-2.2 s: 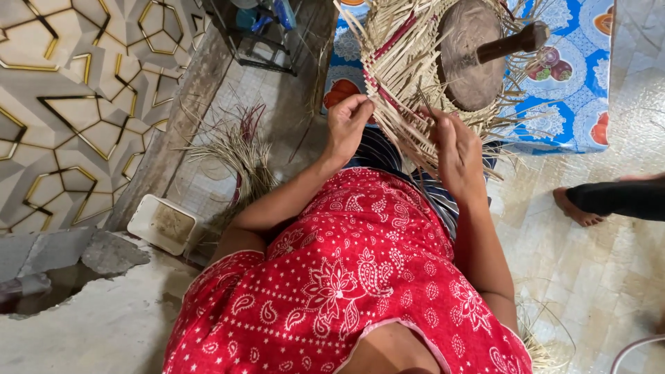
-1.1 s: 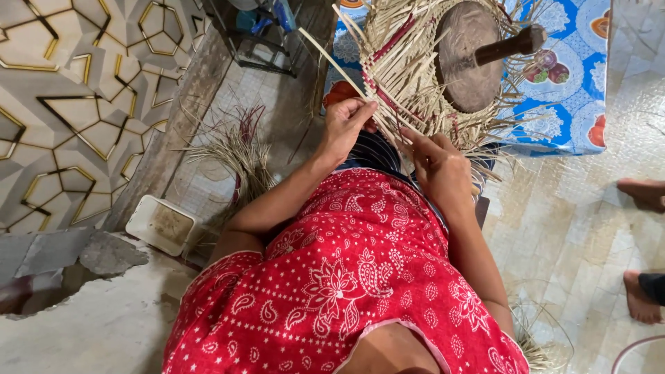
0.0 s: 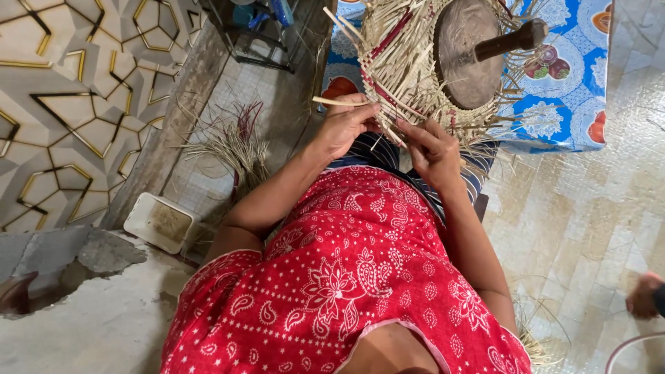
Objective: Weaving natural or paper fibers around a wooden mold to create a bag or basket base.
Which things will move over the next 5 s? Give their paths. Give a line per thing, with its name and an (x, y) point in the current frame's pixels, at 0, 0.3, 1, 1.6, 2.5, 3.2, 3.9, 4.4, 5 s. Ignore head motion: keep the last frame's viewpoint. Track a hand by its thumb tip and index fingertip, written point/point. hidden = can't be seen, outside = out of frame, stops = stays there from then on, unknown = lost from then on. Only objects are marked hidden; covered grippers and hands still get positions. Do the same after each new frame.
small wooden-handled weaving pick: (465, 160) (463, 153) (467, 179) (455, 162) (452, 164) hidden hidden hidden hidden
left hand: (379, 103)/(377, 109) (376, 106)/(371, 108) (376, 97)/(373, 106) (374, 104)/(372, 109) (376, 102)/(373, 101) (342, 81)/(336, 49) (387, 128)/(408, 111) (385, 118)/(387, 114) (365, 107)/(368, 105)
right hand: (411, 135)/(399, 123) (406, 134)/(397, 124) (406, 137)/(392, 123) (406, 135)/(393, 123) (400, 128)/(389, 119) stops

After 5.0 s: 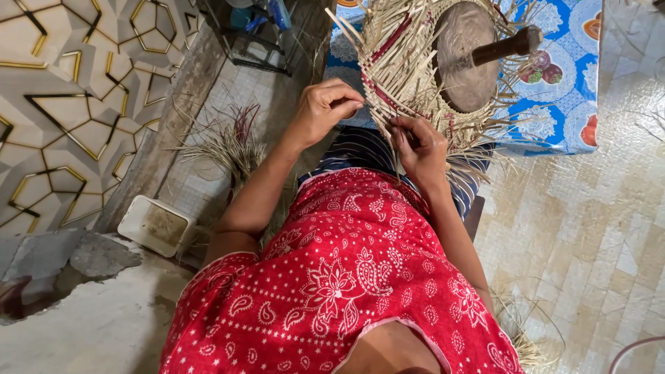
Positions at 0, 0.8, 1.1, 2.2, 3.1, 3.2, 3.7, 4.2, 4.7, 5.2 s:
left hand: (361, 105)/(364, 103) (368, 106)/(372, 94) (376, 116)/(372, 108) (366, 100)/(351, 92) (387, 111)/(381, 119) (388, 109)/(382, 118) (388, 108)/(381, 117) (383, 107)/(378, 112) (372, 103)/(370, 113) (365, 108)/(371, 100)
right hand: (391, 129)/(390, 123) (391, 130)/(391, 123) (392, 129)/(391, 123) (396, 136)/(391, 119) (397, 137)/(386, 119) (400, 142)/(386, 117) (435, 174)/(416, 147) (439, 185)/(428, 161) (444, 192)/(431, 170) (465, 170)/(465, 152)

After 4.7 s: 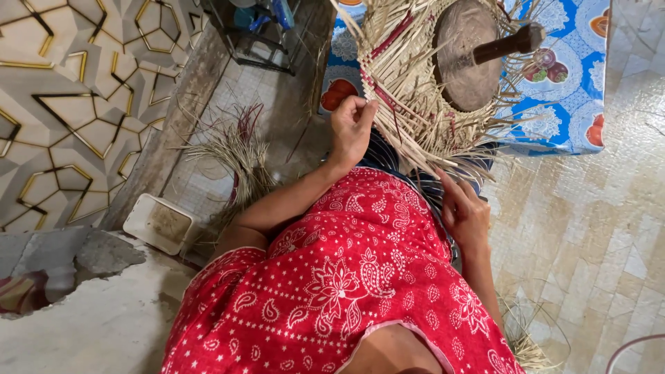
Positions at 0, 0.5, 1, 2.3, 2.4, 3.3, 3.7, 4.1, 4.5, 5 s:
small wooden-handled weaving pick: hidden hidden hidden (474, 183) (474, 183) (466, 160) (470, 165) (466, 172) (461, 179) (457, 169)
left hand: (376, 103)/(375, 113) (369, 108)/(376, 100) (375, 118)/(375, 103) (375, 104)/(374, 113) stops
right hand: (449, 193)/(436, 170) (471, 170)/(470, 153) (450, 161)/(440, 142) (406, 145)/(400, 129) (404, 147)/(400, 129) (414, 138)/(400, 127) (412, 139)/(396, 127) (410, 148)/(392, 121) (403, 147)/(389, 126) (403, 134)/(389, 126)

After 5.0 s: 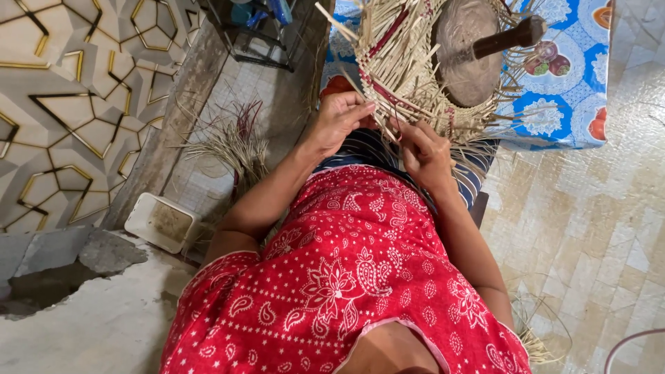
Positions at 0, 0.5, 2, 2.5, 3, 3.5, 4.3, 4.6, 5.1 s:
left hand: (378, 105)/(376, 111) (372, 105)/(364, 107) (363, 106)/(365, 106) (371, 113)/(373, 101) (375, 111)/(374, 104) (355, 101)/(349, 110) (385, 117)/(382, 120) stops
right hand: (405, 134)/(391, 126) (403, 134)/(397, 131) (400, 136)/(392, 128) (395, 134)/(391, 123) (401, 133)/(391, 122) (403, 135)/(394, 121) (406, 151)/(392, 121) (430, 184)/(417, 143) (449, 186)/(430, 159)

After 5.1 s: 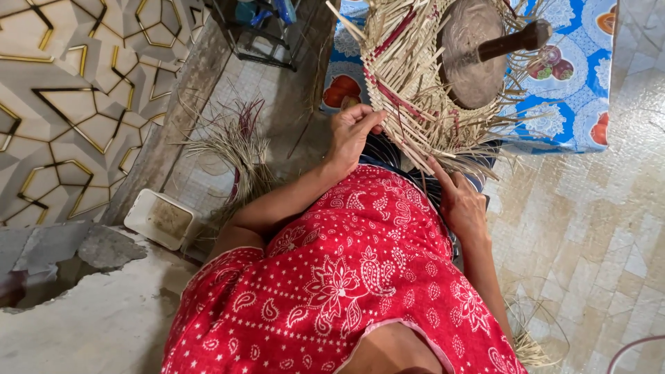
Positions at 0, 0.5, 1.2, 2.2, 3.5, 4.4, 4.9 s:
woven straw basket piece with red stripes: (418, 65) (409, 61) (409, 67) (434, 70) (435, 67) (443, 64) (443, 65)
round wooden mold with handle: (474, 53) (468, 51) (465, 56) (492, 63) (502, 55) stops
small wooden-handled weaving pick: hidden hidden hidden (497, 134) hidden (515, 194) (492, 180)
left hand: (387, 113)/(384, 119) (362, 91)/(367, 100) (351, 90)/(351, 99) (375, 76)/(383, 78) (400, 97)/(391, 122) (391, 93)/(395, 100) (394, 98)/(394, 106)
right hand: (449, 186)/(430, 159) (498, 188)/(497, 164) (490, 139)/(495, 125) (532, 61)/(527, 70) (422, 127)/(433, 109) (447, 158)/(440, 139) (430, 138)/(420, 125)

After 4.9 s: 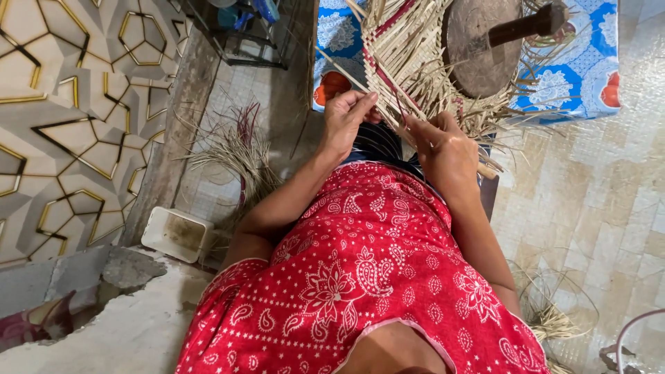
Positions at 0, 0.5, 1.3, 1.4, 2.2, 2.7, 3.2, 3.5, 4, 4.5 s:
small wooden-handled weaving pick: (484, 170) (482, 170) (474, 142) (474, 146) (464, 165) (462, 155) (465, 151) (465, 150) (457, 155) (457, 157)
left hand: (375, 94)/(377, 102) (379, 95)/(379, 102) (378, 100)/(376, 103) (378, 98)/(374, 101) (371, 93)/(373, 102) (373, 91)/(372, 102) (375, 92)/(368, 96) (377, 93)/(370, 94) (365, 90)/(362, 81) (342, 68)/(343, 49)
right hand: (416, 132)/(404, 120) (418, 128)/(405, 125) (411, 122)/(401, 113) (411, 123)/(399, 114) (405, 128)/(391, 114) (398, 120)/(390, 117) (401, 121)/(396, 122) (399, 118)/(396, 120) (394, 119)/(390, 111) (392, 124)/(389, 118)

